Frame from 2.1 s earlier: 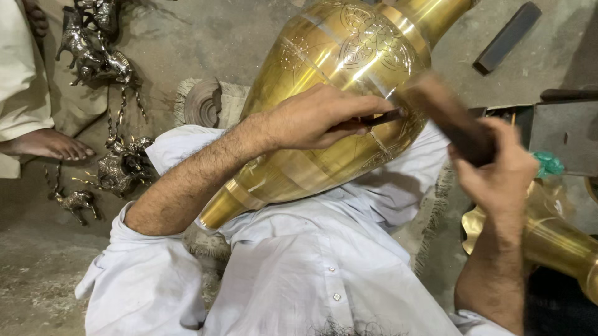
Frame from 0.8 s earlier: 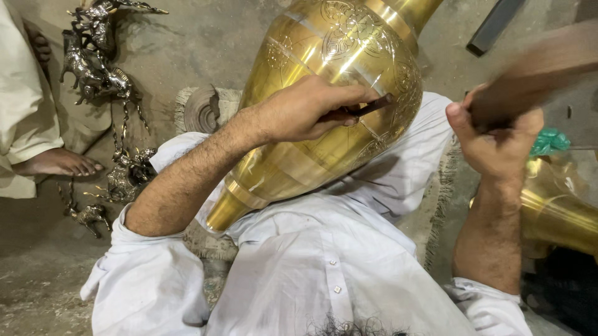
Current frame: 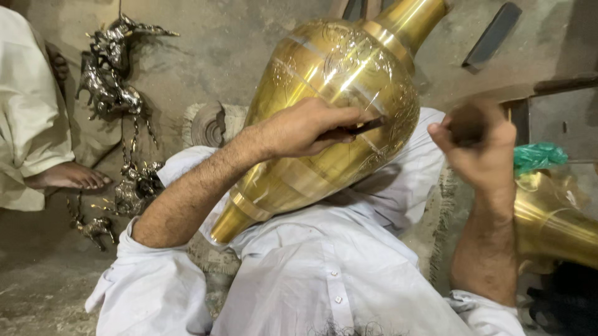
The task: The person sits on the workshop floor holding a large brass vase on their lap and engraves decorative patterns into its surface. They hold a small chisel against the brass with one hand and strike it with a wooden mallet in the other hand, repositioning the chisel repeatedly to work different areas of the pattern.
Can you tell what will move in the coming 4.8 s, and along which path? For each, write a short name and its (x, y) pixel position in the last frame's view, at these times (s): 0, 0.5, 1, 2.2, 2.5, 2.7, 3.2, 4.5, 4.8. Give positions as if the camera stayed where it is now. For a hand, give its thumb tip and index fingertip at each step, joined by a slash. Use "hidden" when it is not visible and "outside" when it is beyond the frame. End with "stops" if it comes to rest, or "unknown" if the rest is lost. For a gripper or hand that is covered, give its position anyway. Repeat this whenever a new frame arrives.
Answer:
small dark metal chisel: (366, 126) (363, 130) (360, 134) (353, 140) (352, 143) (300, 93) (284, 72) (280, 65) (288, 64)
flat wooden mallet: (470, 121) (465, 125) (442, 129) (463, 139) (416, 132) (516, 101) (405, 13) outside outside
left hand: (350, 142)/(373, 119) (347, 146)/(372, 121) (344, 150)/(370, 124) (340, 155)/(361, 132) (338, 156)/(361, 131) (306, 115)/(305, 85) (298, 86)/(288, 68) (296, 80)/(283, 60) (304, 78)/(290, 61)
right hand: (434, 126)/(452, 112) (440, 129)/(457, 111) (437, 134)/(452, 117) (432, 137)/(448, 124) (437, 144)/(448, 124) (455, 129)/(475, 115) (438, 45)/outside outside outside

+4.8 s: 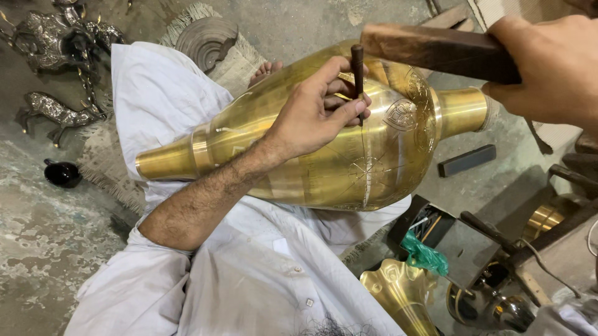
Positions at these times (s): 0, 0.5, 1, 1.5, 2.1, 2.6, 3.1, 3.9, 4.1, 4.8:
small dark metal chisel: (359, 77) (362, 77) (363, 77) (363, 74) (363, 78) (366, 78) (366, 80) (366, 84) stops
flat wooden mallet: (444, 52) (427, 19) (414, 12) (406, 15) outside (401, 31) (400, 26) outside outside outside
left hand: (363, 103)/(362, 75) (362, 104)/(365, 71) (362, 104)/(364, 70) (363, 103)/(367, 71) (363, 107)/(366, 74) (365, 107)/(369, 72) (364, 109)/(368, 76) (363, 113)/(370, 77) stops
right hand: (492, 89)/(499, 45) (475, 61)/(472, 18) (464, 57)/(468, 8) (462, 44)/outside (440, 49)/outside (458, 55)/(469, 9) (458, 60)/(464, 10) (450, 51)/(462, 4) (448, 52)/(459, 3) (440, 56)/(453, 8)

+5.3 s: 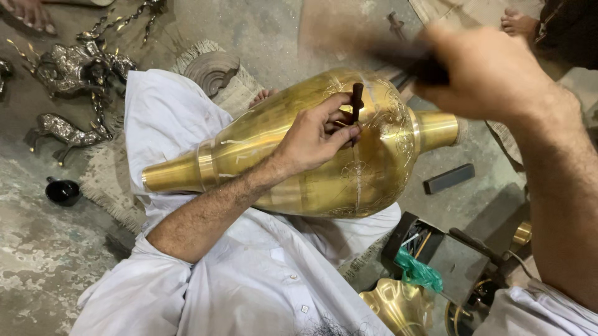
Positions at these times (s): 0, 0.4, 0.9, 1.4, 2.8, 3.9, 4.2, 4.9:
small dark metal chisel: (356, 106) (356, 108) (358, 111) (357, 113) (360, 123) (347, 128) (362, 167) (362, 174)
flat wooden mallet: (385, 49) (414, 28) (414, 36) (387, 66) (396, 77) (438, 95) (406, 147) (404, 160)
left hand: (353, 132)/(357, 102) (355, 132)/(358, 104) (354, 135)/(357, 106) (353, 136)/(356, 107) (356, 150)/(356, 118) (350, 150)/(348, 124) (360, 184)/(365, 160) (358, 181)/(365, 162)
right hand: (417, 80)/(425, 42) (416, 81)/(426, 46) (412, 85)/(425, 46) (418, 91)/(429, 53) (434, 106)/(442, 79) (436, 131)/(453, 94) (427, 185)/(451, 159) (453, 184)/(459, 163)

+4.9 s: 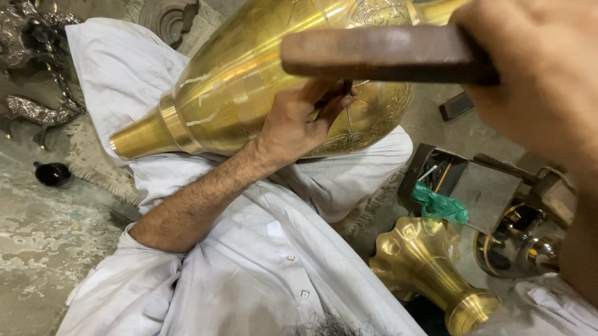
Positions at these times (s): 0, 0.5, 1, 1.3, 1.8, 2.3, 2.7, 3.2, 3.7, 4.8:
small dark metal chisel: (347, 91) (347, 82) (346, 84) (348, 83) (350, 91) (347, 92) (349, 99) (351, 102) (351, 101) (353, 116)
flat wooden mallet: (392, 54) (383, 39) (393, 18) (387, 23) (419, 16) (397, 45) (403, 66) (396, 66) (403, 60) (403, 81)
left hand: (345, 102)/(347, 73) (343, 102)/(344, 72) (343, 105)/(346, 73) (344, 106)/(347, 77) (344, 110)/(348, 78) (343, 110)/(349, 82) (344, 111)/(350, 90) (344, 118)/(349, 88) (345, 118)/(354, 96) (345, 124)/(355, 103)
right hand: (463, 73)/(467, 35) (445, 59)/(462, 23) (434, 66)/(454, 31) (428, 68)/(450, 12) (429, 72)/(463, 14) (445, 79)/(468, 33) (446, 72)/(457, 41) (437, 86)/(460, 40) (453, 75)/(477, 54) (451, 88)/(473, 64)

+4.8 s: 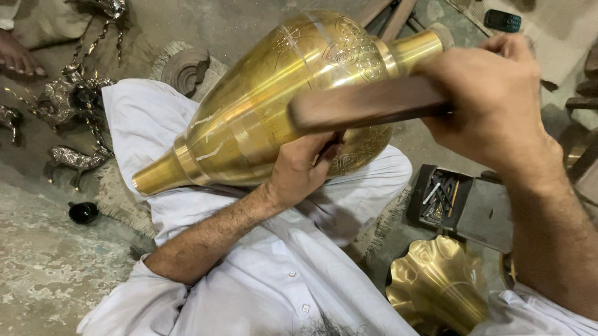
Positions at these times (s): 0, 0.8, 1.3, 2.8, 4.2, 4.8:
small dark metal chisel: (339, 137) (338, 132) hidden hidden (339, 110) (338, 110)
flat wooden mallet: (376, 103) (385, 96) (367, 111) (378, 128) (483, 85) (452, 87)
left hand: (334, 145)/(339, 125) (332, 148)/(336, 129) (333, 147)/(338, 126) (333, 154)/(335, 143) (326, 130)/(339, 99) (325, 128)/(340, 100)
right hand: (419, 105)/(431, 83) (426, 112)/(429, 87) (422, 112)/(431, 83) (427, 134)/(429, 108) (421, 119)/(450, 108) (421, 125)/(444, 101)

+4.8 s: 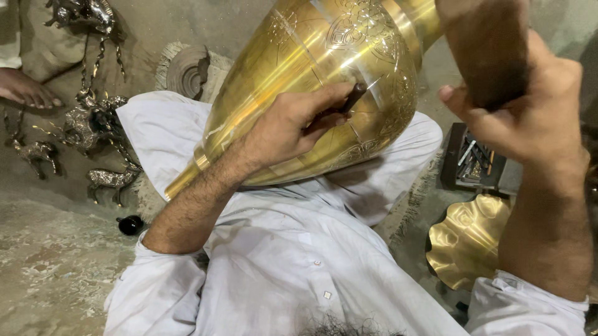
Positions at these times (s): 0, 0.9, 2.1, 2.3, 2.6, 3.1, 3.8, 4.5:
small dark metal chisel: (353, 98) (350, 105) (349, 114) (350, 113) (350, 111) hidden hidden hidden
flat wooden mallet: (486, 49) (467, 80) (503, 64) (464, 73) (436, 82) (404, 101) (412, 110) (412, 116)
left hand: (342, 120)/(354, 88) (339, 127)/(351, 95) (338, 132)/(350, 105) (340, 132)/(351, 105) (338, 132)/(351, 105) (335, 135)/(348, 108) (335, 140)/(347, 114) (336, 144)/(347, 118)
right hand: (450, 99)/(477, 67) (429, 98)/(451, 64) (428, 108)/(449, 80) (437, 99)/(463, 71) (433, 103)/(459, 79) (437, 108)/(447, 74) (443, 114)/(462, 88) (443, 124)/(464, 99)

